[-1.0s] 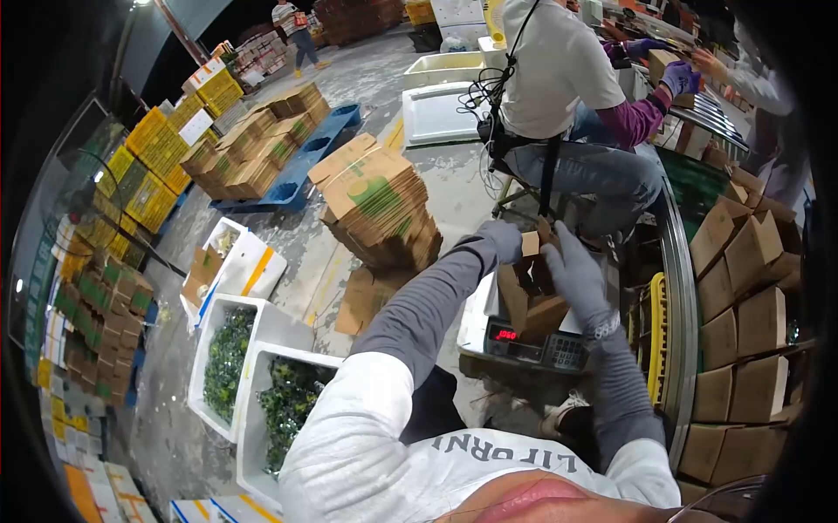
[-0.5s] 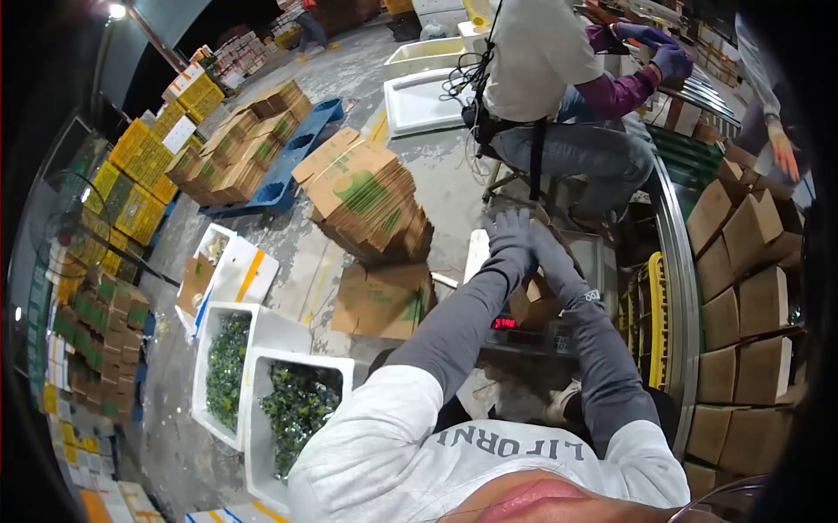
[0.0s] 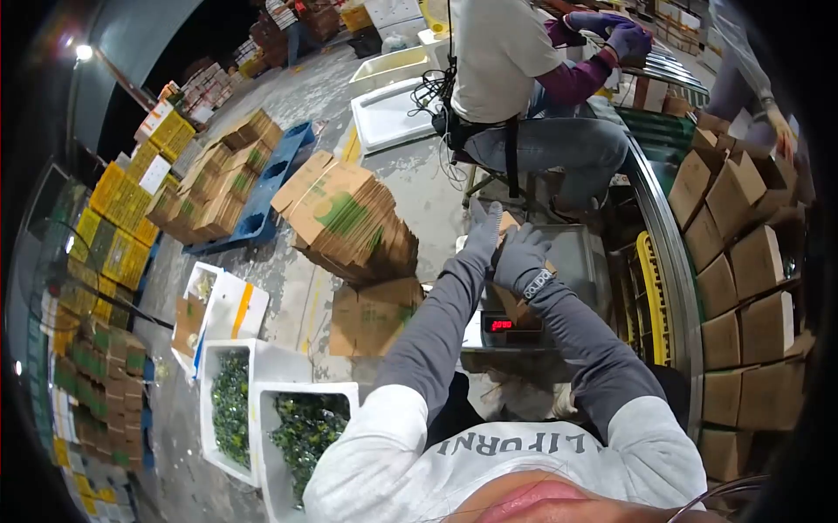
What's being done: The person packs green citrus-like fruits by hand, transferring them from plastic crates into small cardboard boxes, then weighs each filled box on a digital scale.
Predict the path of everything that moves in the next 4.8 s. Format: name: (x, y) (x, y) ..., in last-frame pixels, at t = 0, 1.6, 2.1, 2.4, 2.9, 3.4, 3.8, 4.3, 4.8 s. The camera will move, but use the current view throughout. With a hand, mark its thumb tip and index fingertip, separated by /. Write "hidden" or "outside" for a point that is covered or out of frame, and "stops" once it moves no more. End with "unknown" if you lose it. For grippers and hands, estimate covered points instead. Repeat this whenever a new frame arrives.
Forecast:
small printed cardboard box: (513, 272) (576, 253) (521, 306) (497, 300) (312, 432) (310, 469) (308, 435) (307, 350) (477, 285)
bunch of plastic-wrapped limes: hidden hidden hidden hidden (321, 496) (303, 493) (269, 477) (299, 354) (484, 312)
bunch of plastic-wrapped limes: hidden hidden hidden hidden hidden hidden hidden (326, 472) (328, 448)
left hand: (502, 204)/(482, 198) (360, 336)/(362, 319) (365, 383)/(361, 369) (348, 411)/(343, 397) (327, 494)/(316, 489) (295, 497)/(296, 484) (280, 465)/(271, 457) (332, 466)/(304, 463) (375, 451)/(351, 430)
right hand: (495, 265)/(520, 232) (613, 269)/(594, 261) (568, 302)/(541, 296) (556, 310)/(545, 292) (295, 407)/(302, 403) (291, 446)/(299, 447) (301, 413)/(302, 413) (326, 366)/(322, 370) (516, 312)/(488, 306)

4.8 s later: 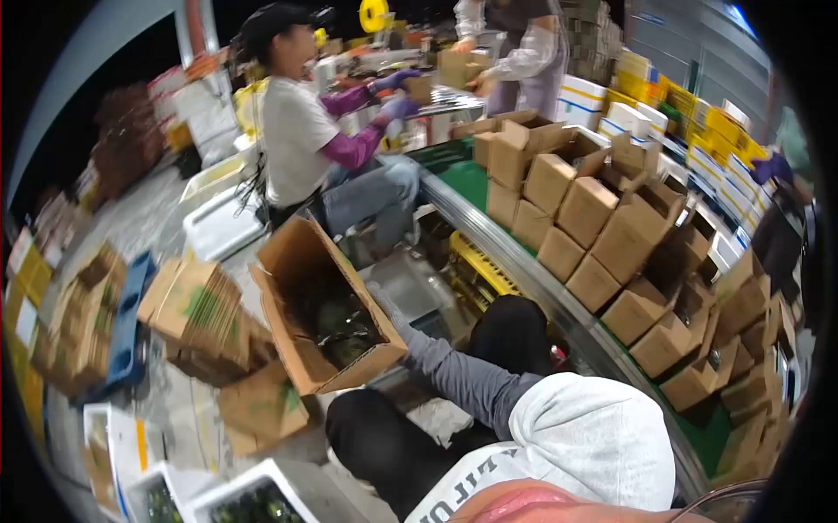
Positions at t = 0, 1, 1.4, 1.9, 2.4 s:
small printed cardboard box: (325, 307) (341, 342) (376, 332) (375, 306) (363, 293)
bunch of plastic-wrapped limes: (340, 327) (356, 360) hidden hidden hidden
bunch of plastic-wrapped limes: outside (234, 378) (344, 305) (364, 326) (368, 297)
left hand: (329, 518)/(292, 507) (227, 356)/(193, 332) (357, 308)/(344, 303) (343, 299)/(328, 289) (341, 299)/(319, 276)
right hand: (365, 314)/(342, 323) (383, 319)/(361, 331) (405, 316)/(384, 325) (413, 299)/(394, 304) (381, 325)/(377, 342)

